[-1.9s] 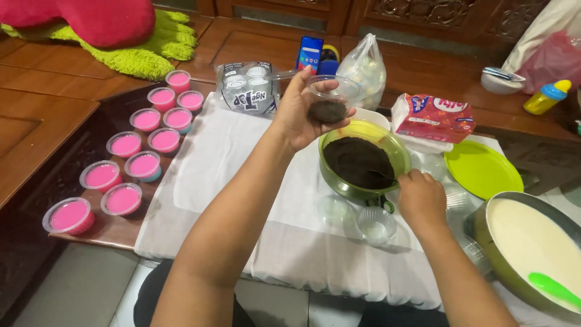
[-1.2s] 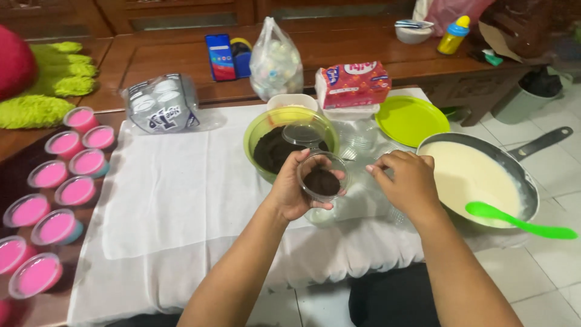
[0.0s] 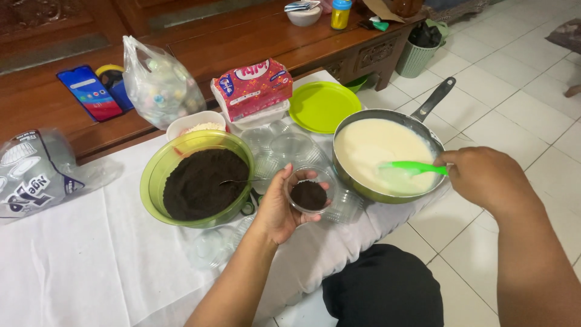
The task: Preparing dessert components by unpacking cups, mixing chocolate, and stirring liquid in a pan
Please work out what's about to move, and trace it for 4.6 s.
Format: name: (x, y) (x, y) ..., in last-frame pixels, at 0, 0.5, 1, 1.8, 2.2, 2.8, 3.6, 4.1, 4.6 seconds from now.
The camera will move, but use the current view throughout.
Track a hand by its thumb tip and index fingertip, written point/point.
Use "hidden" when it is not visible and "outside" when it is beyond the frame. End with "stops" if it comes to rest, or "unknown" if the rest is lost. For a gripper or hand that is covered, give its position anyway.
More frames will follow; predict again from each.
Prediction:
green plastic spoon: (419, 167) (390, 164) (379, 161) (394, 165) (392, 166) (396, 169) (418, 176) (376, 159) (417, 174)
right hand: (459, 167)/(444, 168) (410, 170)/(408, 169) (397, 163)/(393, 161) (414, 163)/(412, 166) (412, 164)/(407, 166) (412, 166)/(411, 171) (434, 171)/(435, 172) (393, 153)/(395, 156) (439, 173)/(430, 164)

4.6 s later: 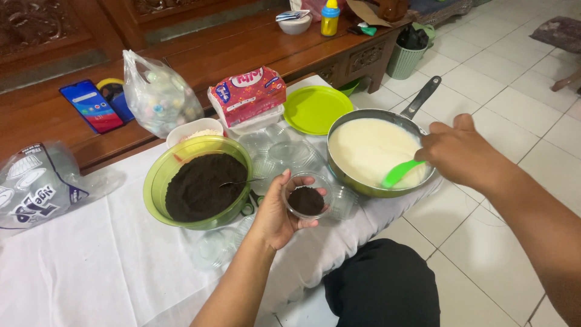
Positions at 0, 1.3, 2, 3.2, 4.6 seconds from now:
green plastic spoon: (406, 169) (398, 165) (392, 165) (392, 154) (409, 158)
right hand: (427, 167)/(418, 159) (411, 160)/(410, 159) (408, 166)/(407, 166) (412, 159)/(407, 160) (430, 161)/(429, 157)

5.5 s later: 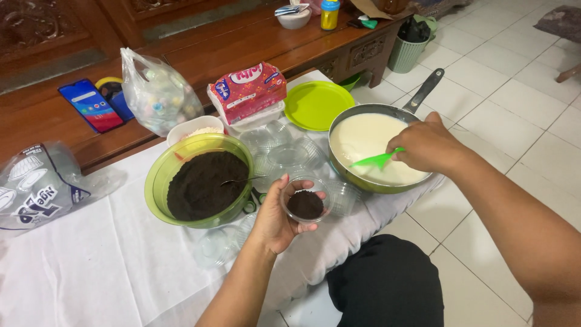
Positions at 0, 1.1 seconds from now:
green plastic spoon: (383, 158) (409, 153)
right hand: (397, 154)/(393, 154) (427, 152)/(428, 156)

